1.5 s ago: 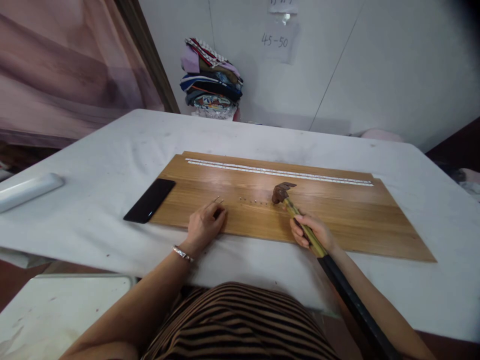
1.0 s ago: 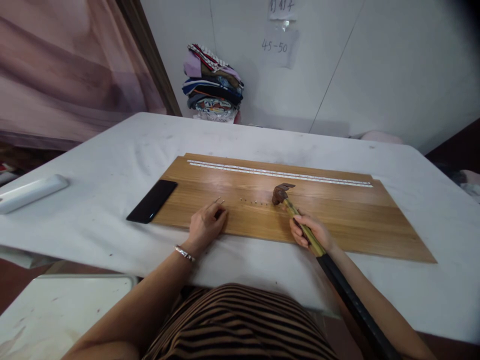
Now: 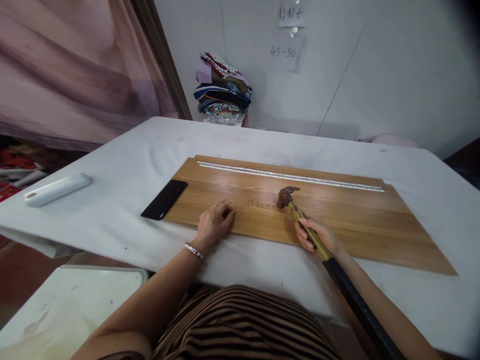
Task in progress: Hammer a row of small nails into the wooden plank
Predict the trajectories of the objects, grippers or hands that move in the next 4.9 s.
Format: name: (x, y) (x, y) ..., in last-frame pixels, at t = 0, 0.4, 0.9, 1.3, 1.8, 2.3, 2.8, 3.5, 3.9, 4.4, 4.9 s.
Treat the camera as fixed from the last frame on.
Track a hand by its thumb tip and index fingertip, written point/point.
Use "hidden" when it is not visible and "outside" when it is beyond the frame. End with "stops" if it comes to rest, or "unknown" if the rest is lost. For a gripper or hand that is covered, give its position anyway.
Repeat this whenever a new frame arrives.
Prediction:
small metal nail: hidden hidden hidden hidden hidden hidden (224, 213) (226, 217) (232, 220) hidden hidden
left hand: (232, 212)/(231, 214) (228, 210)/(227, 211) (222, 205)/(217, 209) (221, 204)/(220, 209) (218, 208)/(219, 210) (216, 210)/(217, 214) (218, 216)/(218, 220) (222, 218)/(221, 222) (230, 227)/(231, 225) (229, 232)/(234, 231) (231, 231)/(231, 232)

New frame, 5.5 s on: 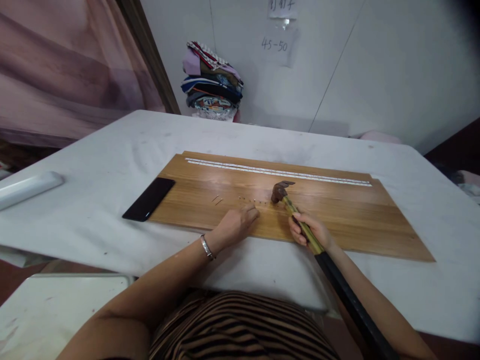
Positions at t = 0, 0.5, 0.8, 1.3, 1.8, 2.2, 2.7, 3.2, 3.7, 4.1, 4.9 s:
small metal nail: hidden hidden hidden hidden hidden (264, 210) (266, 212) (272, 207) (277, 202) stops
left hand: (255, 218)/(255, 222) (257, 220)/(259, 222) (249, 219)/(253, 222) (257, 219)/(257, 225) (256, 220)/(256, 227) (261, 218)/(264, 223) (260, 218)/(267, 215) (263, 223)/(267, 225) (273, 203)/(276, 205) (278, 202)/(279, 204) (278, 203)/(281, 204)
right hand: (293, 214)/(292, 216) (293, 214)/(294, 218) (292, 215)/(291, 217) (293, 214)/(293, 216) (293, 214)/(291, 216) (292, 215)/(292, 216) (292, 215)/(292, 216) (292, 215)/(290, 215) (299, 209)/(294, 209) (301, 209)/(293, 206) (301, 209)/(291, 203)

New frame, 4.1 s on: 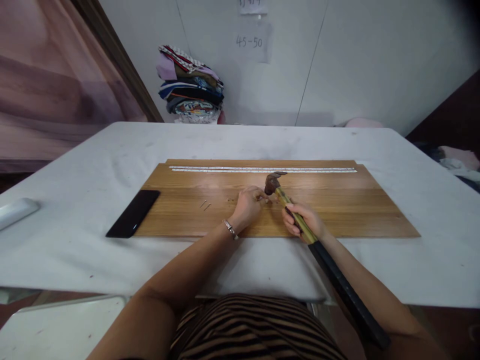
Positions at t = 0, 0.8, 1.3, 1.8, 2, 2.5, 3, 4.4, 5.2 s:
left hand: (267, 200)/(269, 201) (268, 200)/(270, 202) (267, 201)/(270, 204) (262, 204)/(263, 205) (260, 226)/(260, 227) stops

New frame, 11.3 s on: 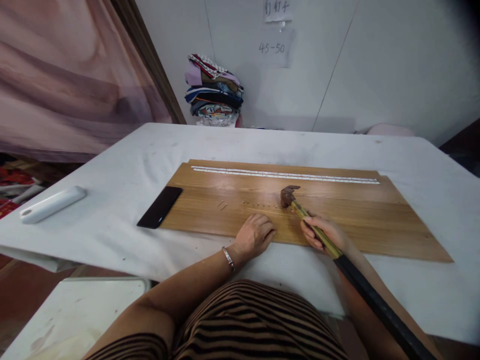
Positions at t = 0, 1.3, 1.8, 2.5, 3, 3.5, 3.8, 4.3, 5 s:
left hand: (275, 232)/(275, 232) (275, 231)/(275, 232) (276, 231)/(275, 232) (275, 234)/(274, 236) (275, 233)/(275, 235) (272, 219)/(273, 222) (271, 215)/(273, 219) (269, 210)/(271, 212) (273, 211)/(275, 210)

